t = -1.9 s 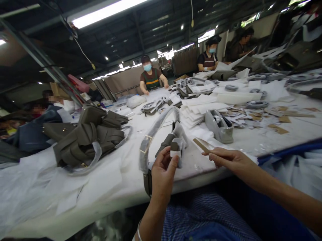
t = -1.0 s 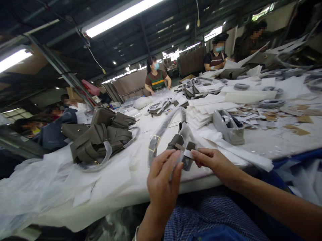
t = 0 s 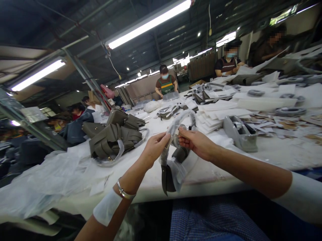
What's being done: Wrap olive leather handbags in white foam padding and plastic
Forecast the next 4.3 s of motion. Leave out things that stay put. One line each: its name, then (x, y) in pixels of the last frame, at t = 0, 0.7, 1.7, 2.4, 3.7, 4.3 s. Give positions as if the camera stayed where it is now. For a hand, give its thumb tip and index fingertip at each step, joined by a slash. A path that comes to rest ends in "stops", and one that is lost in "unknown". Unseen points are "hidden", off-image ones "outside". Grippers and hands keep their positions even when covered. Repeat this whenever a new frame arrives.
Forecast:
olive handbag wrapped in foam: (176, 161) (177, 163) (175, 164) (177, 164) (183, 156) (183, 155)
left hand: (172, 134)/(176, 135) (174, 132)/(175, 133) (173, 135)/(171, 139) (173, 137)/(175, 132) (178, 137)/(175, 136) (176, 136)/(173, 135)
right hand: (178, 128)/(178, 135) (175, 132)/(174, 139) (176, 137)/(176, 141) (175, 137)/(180, 142) (196, 139)/(193, 139) (248, 126)/(248, 130)

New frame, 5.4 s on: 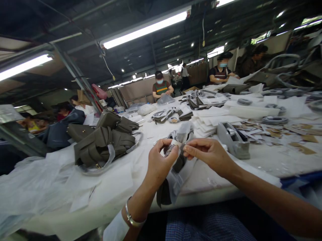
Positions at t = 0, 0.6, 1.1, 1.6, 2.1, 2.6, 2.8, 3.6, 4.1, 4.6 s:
olive handbag wrapped in foam: (175, 174) (180, 166) (181, 156) (181, 158) (175, 174) (175, 174) (174, 167) (179, 164) (180, 161) (180, 161)
small protective paper strip: (176, 144) (177, 146) (179, 146) (177, 147) (178, 145) (176, 146) (167, 141) hidden hidden hidden
left hand: (176, 147)/(175, 145) (176, 153)/(176, 146) (179, 149)/(178, 147) (177, 149)/(176, 148) (178, 148)/(177, 147) (177, 149)/(173, 141) (157, 161)/(160, 153) (160, 174)/(161, 171) unknown
right hand: (185, 149)/(184, 151) (179, 148)/(180, 152) (186, 149)/(182, 155) (180, 148)/(178, 151) (177, 148)/(173, 148) (173, 136)/(175, 135) (178, 134)/(175, 133) (228, 138)/(225, 137) (292, 147)/(293, 149) (278, 122)/(272, 126)

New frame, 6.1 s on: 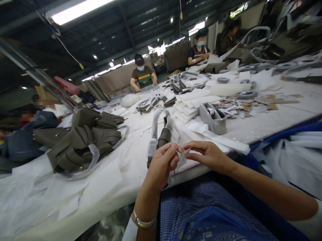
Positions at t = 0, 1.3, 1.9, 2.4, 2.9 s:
olive handbag wrapped in foam: (163, 142) (163, 142) (161, 155) (149, 96) (149, 96)
brown and white hang tag: (182, 158) (190, 164) (175, 164) (161, 162) (147, 156)
left hand: (177, 143)/(181, 152) (147, 153)/(149, 154) (156, 156)/(157, 149) (132, 162)/(133, 152) (142, 161)/(136, 147)
right hand: (186, 157)/(180, 149) (169, 152)/(169, 157) (153, 154)/(154, 158) (162, 158)/(154, 153) (152, 156)/(148, 156)

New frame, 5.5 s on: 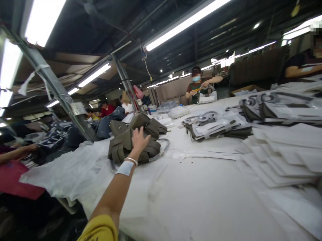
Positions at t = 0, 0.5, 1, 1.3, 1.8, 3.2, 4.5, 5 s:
olive leather handbag with gold clasp: (127, 146) (123, 146) (130, 127) (178, 164) outside (208, 226) (192, 215) (202, 214)
white foam sheet: hidden hidden hidden hidden hidden hidden (211, 203) (200, 217)
left hand: (151, 136)/(143, 128) (134, 145)/(128, 137) (115, 133)/(105, 116) (136, 154)/(141, 120) (253, 205)/(271, 190) outside outside outside

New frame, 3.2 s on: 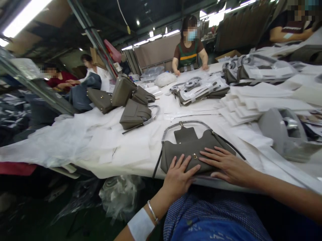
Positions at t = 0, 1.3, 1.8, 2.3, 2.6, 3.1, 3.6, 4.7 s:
olive leather handbag with gold clasp: (194, 153) (182, 150) (189, 149) (190, 151) (193, 149) stops
white foam sheet: hidden (200, 135) (189, 148) (190, 150) (192, 148) (194, 149) (194, 148) (191, 140)
left hand: (194, 180)/(200, 167) (192, 172)/(198, 161) (191, 172)/(198, 162) (187, 173)/(197, 163) (201, 164)/(203, 158) (192, 158)/(192, 146) (193, 158)/(193, 151) (183, 142)/(183, 137)
right hand: (210, 174)/(199, 160) (210, 146)/(199, 143) (195, 160)/(184, 147) (199, 163)/(188, 150) (198, 163)/(188, 151) (202, 160)/(193, 152) (200, 159)/(192, 152) (203, 143)/(195, 134)

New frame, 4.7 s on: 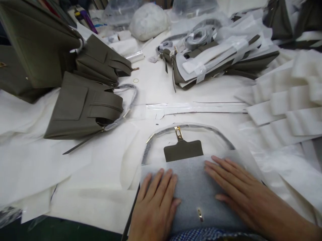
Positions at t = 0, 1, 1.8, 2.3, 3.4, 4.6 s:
olive leather handbag with gold clasp: (194, 194) (195, 197) (193, 195) (199, 197) (198, 219) (191, 213)
white foam sheet: (194, 191) (196, 200) (194, 198) (210, 209) outside (189, 231)
left hand: (177, 198)/(178, 179) (178, 188)/(173, 181) (180, 184)/(177, 175) outside/(202, 203) outside/(201, 219) outside
right hand: (218, 197)/(204, 175) (210, 186)/(216, 182) (205, 174)/(216, 175) (204, 174)/(214, 171) (223, 232)/(200, 225) (213, 225)/(196, 215)

